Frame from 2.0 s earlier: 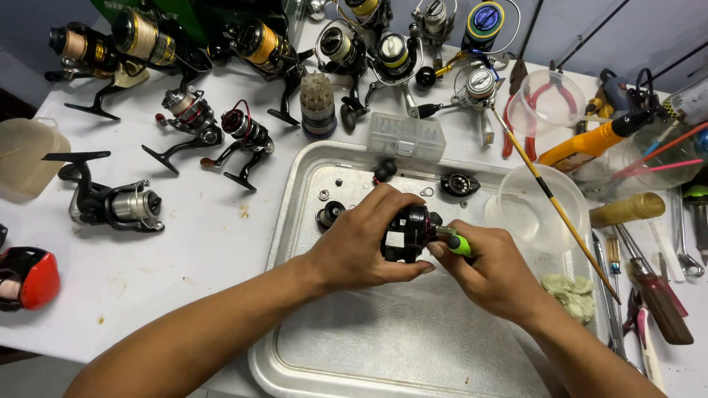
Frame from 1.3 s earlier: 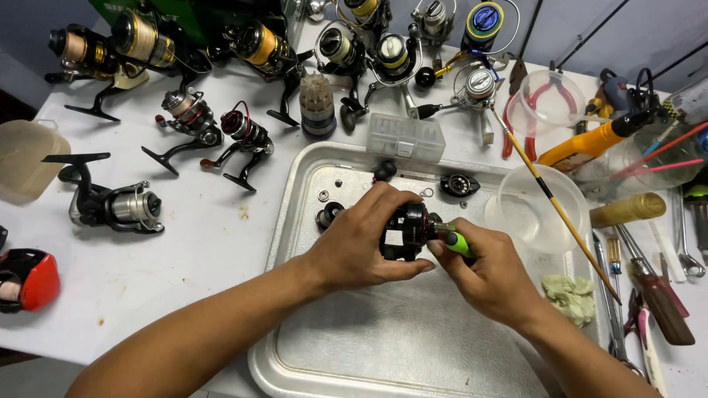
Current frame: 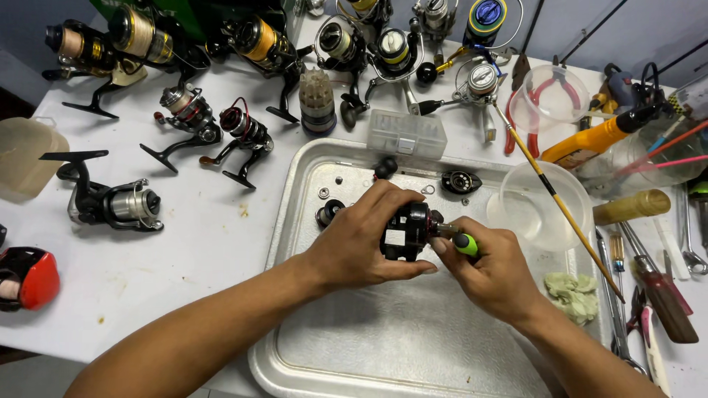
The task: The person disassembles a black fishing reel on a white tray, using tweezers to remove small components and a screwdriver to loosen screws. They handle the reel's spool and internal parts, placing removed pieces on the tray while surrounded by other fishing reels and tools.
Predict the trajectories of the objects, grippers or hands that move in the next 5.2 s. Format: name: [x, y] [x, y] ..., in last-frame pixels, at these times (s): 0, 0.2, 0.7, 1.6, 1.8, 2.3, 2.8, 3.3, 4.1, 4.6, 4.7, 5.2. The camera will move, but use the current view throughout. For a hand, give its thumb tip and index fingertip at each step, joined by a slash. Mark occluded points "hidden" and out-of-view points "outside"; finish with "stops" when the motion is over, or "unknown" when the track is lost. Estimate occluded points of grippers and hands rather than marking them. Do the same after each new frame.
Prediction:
right hand: [434, 243]/[436, 237] [435, 247]/[436, 229] [439, 240]/[433, 239] [436, 249]/[435, 223] [439, 245]/[438, 229] [433, 252]/[437, 221] [432, 247]/[438, 247] [433, 250]/[436, 234] [436, 251]/[439, 228] [430, 255]/[433, 225] [436, 246]/[435, 243] [434, 247]/[434, 234]

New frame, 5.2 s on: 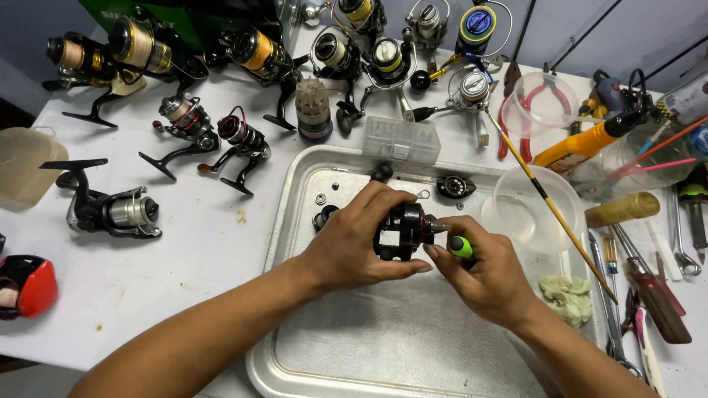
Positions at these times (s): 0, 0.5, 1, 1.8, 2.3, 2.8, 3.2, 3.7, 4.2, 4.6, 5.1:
green-handled screwdriver: [460, 248] [459, 242] [455, 245] [464, 255] [463, 247] [460, 253] [457, 246] [467, 238] [468, 250] [483, 237] [455, 242]
left hand: [425, 269]/[413, 200] [424, 264]/[416, 195] [426, 266]/[419, 196] [426, 265]/[418, 197] [427, 272]/[423, 202] [426, 269]/[420, 205] [428, 267]/[420, 201] [422, 266]/[417, 202] [412, 259]/[420, 207] [410, 258]/[417, 203] [418, 270]/[419, 211]
right hand: [431, 251]/[430, 237] [427, 251]/[432, 224] [430, 241]/[424, 238] [437, 246]/[439, 231] [439, 252]/[435, 232] [434, 249]/[433, 238] [435, 245]/[433, 247] [431, 254]/[433, 226] [429, 268]/[433, 203] [439, 251]/[447, 192] [432, 261]/[432, 251]

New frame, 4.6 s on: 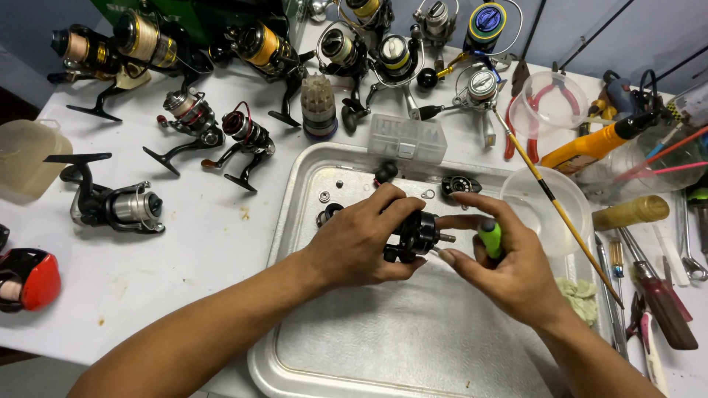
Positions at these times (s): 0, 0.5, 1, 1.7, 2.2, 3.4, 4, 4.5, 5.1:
black baitcasting reel body: [410, 237] [411, 242] [411, 238] [410, 237] [406, 232] [393, 236] [387, 224] [351, 186] [319, 215]
green-handled screwdriver: [490, 239] [460, 243] [472, 248] [474, 246] [489, 240] [508, 255] [507, 257] [466, 249] [369, 250]
small black knob cap: hidden hidden [440, 245] [440, 242] [444, 238] [460, 263] [459, 270] [421, 255] hidden
left hand: [415, 259]/[424, 203] [422, 271]/[425, 211] [426, 270]/[428, 207] [426, 269]/[428, 206] [428, 264]/[423, 199] [409, 281]/[429, 217] [404, 265]/[424, 208] [353, 222]/[384, 154] [323, 278]/[351, 178]
right hand: [444, 252]/[454, 192] [437, 261]/[437, 252] [445, 257]/[442, 241] [442, 256]/[442, 242] [449, 254]/[444, 234] [461, 276]/[454, 249] [462, 286]/[455, 258] [420, 271]/[416, 245] [360, 268]/[370, 252]

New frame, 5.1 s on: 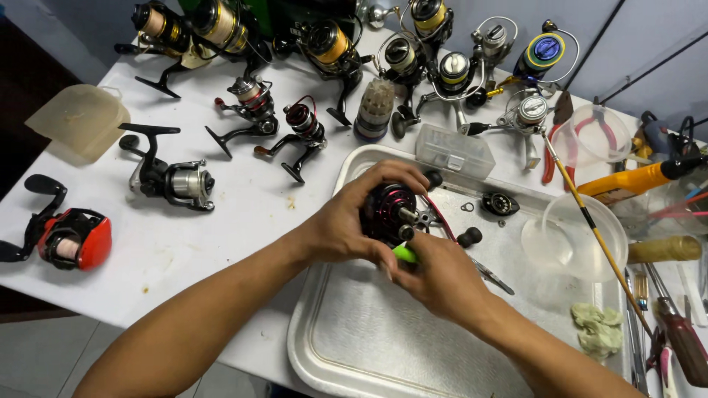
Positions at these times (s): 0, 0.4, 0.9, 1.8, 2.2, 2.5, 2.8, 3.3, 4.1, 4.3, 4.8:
black baitcasting reel body: [391, 213] [409, 230] [404, 226] [384, 205] [384, 211] [386, 217] [384, 221] [385, 230] [396, 207] [404, 207] [442, 232]
green-handled screwdriver: [405, 253] [473, 272] [489, 279] [405, 265] [400, 267] [399, 266] [418, 264] [465, 252] [487, 231] [496, 223] [592, 228]
left hand: [392, 274]/[421, 182] [413, 297]/[435, 204] [413, 284]/[430, 201] [371, 250]/[412, 180] [374, 260]/[415, 189] [373, 267]/[417, 195] [373, 261]/[419, 202] [371, 270]/[423, 213] [379, 173]/[424, 181] [380, 165]/[427, 181] [463, 272]/[466, 203]
right hand: [395, 270]/[406, 255] [420, 264]/[439, 235] [431, 258]/[446, 241] [393, 271]/[392, 256] [400, 273]/[403, 266] [398, 272]/[413, 271] [408, 267]/[420, 262] [430, 247]/[433, 238] [451, 227]/[453, 211] [460, 225]/[452, 218] [599, 219]/[545, 222]

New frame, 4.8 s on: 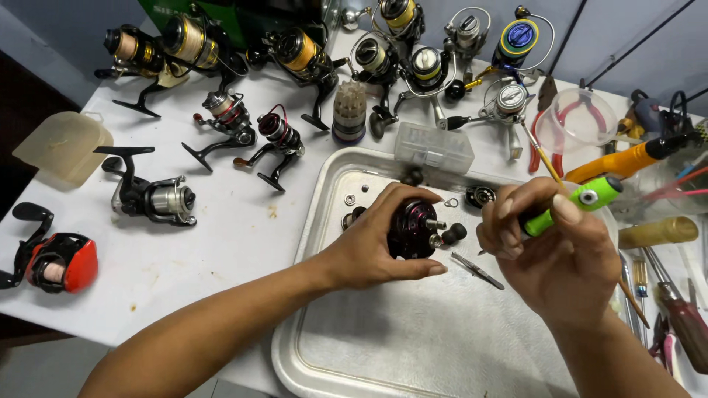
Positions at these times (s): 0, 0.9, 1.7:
black baitcasting reel body: [414, 230] [377, 217] [377, 205]
green-handled screwdriver: [550, 217] [496, 198] [477, 207]
left hand: [436, 269]/[437, 198] [364, 229]/[397, 188] [372, 206]/[387, 172]
right hand: [556, 207]/[504, 214] [526, 211]/[485, 175] [504, 200]/[464, 191]

